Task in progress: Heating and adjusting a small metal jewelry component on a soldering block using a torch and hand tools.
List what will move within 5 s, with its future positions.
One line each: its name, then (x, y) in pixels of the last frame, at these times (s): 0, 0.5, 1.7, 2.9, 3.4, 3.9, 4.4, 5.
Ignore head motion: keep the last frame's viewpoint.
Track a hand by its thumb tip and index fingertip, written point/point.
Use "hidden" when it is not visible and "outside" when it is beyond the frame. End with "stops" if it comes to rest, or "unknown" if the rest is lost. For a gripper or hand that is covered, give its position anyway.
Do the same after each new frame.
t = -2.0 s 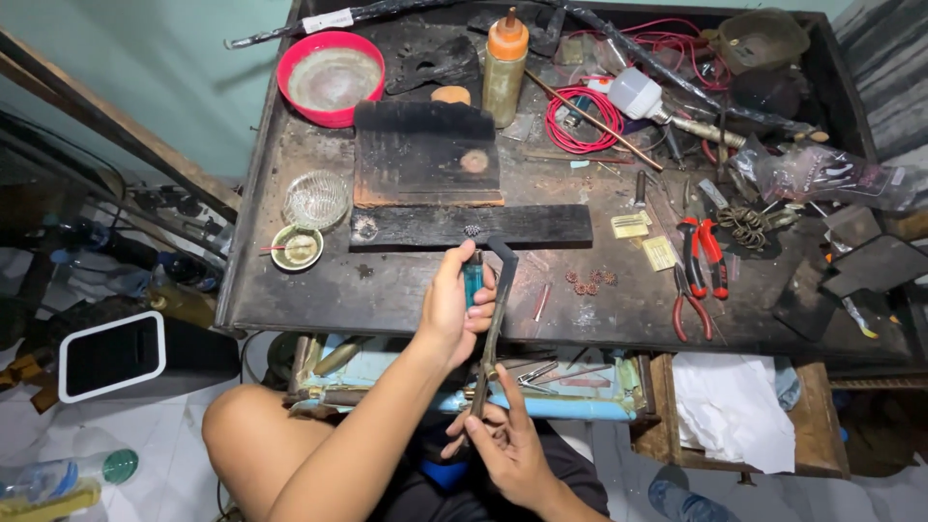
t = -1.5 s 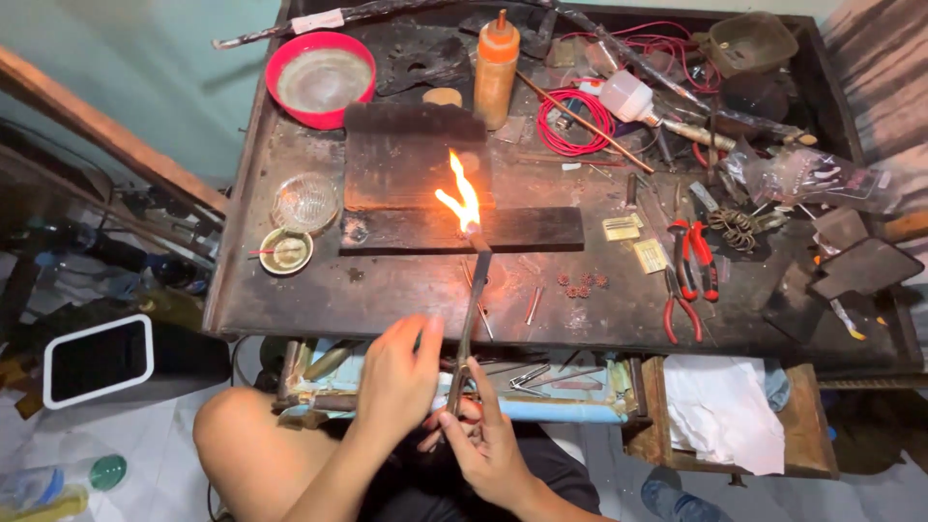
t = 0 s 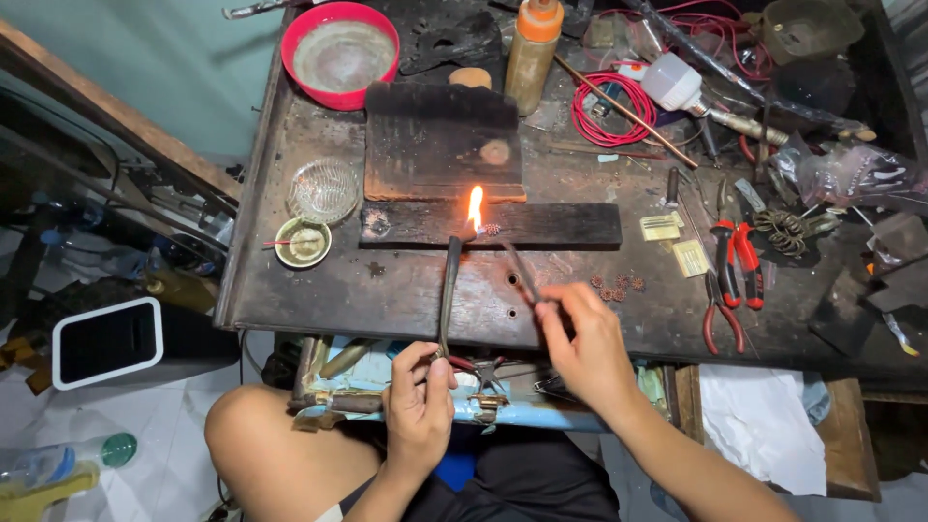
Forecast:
right hand: (544, 307)/(536, 297) (550, 280)/(546, 279) (542, 279)/(539, 273) stops

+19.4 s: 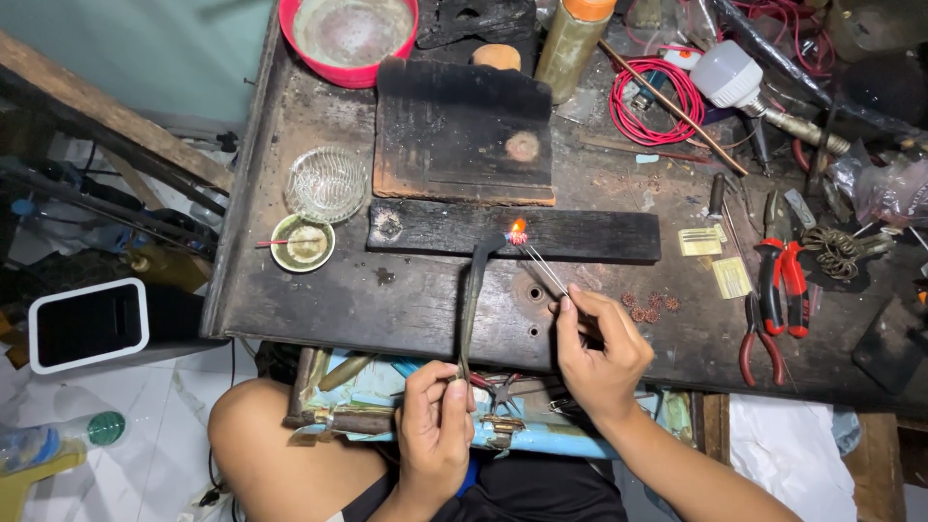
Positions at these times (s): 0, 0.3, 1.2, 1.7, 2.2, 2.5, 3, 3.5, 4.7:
gas torch with curved black neck: (465, 345) (453, 343) (320, 353) (12, 336) hidden hidden hidden hidden hidden
metal tweezers: (548, 274) (548, 275) (546, 285) (552, 293) (553, 289) (556, 296) (526, 303) (466, 221) (496, 245)
small beaded metal jewelry piece: (518, 238) (518, 238) (518, 238) (518, 238) (518, 238) (518, 238) (518, 238) (515, 238) (520, 190)
left hand: (456, 388)/(456, 371) (446, 390)/(446, 375) (346, 406)/(335, 394) outside (205, 178)/(216, 183) (140, 241)/(137, 231) (535, 327)/(543, 326) (444, 219)/(454, 220) (485, 267)/(490, 261)
right hand: (571, 301)/(570, 297) (571, 302)/(572, 298) (570, 309)/(568, 307) (573, 313)/(571, 309) (568, 316)/(570, 311) (562, 319)/(567, 327) (535, 349)/(538, 353) (537, 339)/(541, 331) (560, 332)/(561, 316)

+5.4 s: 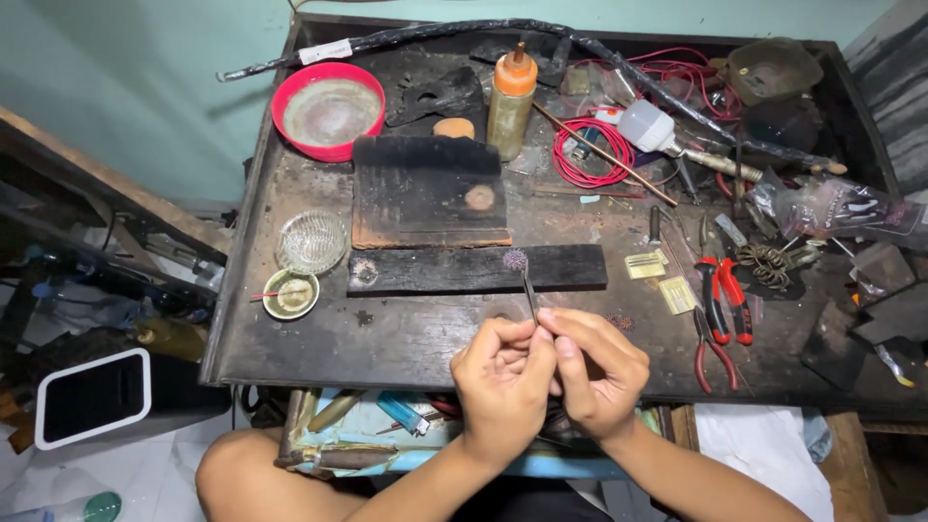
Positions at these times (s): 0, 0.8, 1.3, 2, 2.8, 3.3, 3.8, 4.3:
metal tweezers: (532, 302) (531, 324) (531, 327) (433, 244) (453, 245) (446, 242) (440, 276) (439, 274)
small beaded metal jewelry piece: (515, 261) (524, 269) (528, 273) (465, 276) (476, 272) (473, 277) stops
left hand: (548, 333)/(535, 340) (537, 353)/(528, 361) (535, 358)/(529, 362) (409, 229)/(416, 246) (428, 223)/(432, 243) (424, 223)/(427, 239) (416, 273)/(426, 270) (411, 268)/(425, 265)
right hand: (566, 336)/(546, 320) (554, 373)/(543, 341) (553, 378)/(544, 349) (469, 397)/(475, 403) (465, 396)/(476, 401) stops

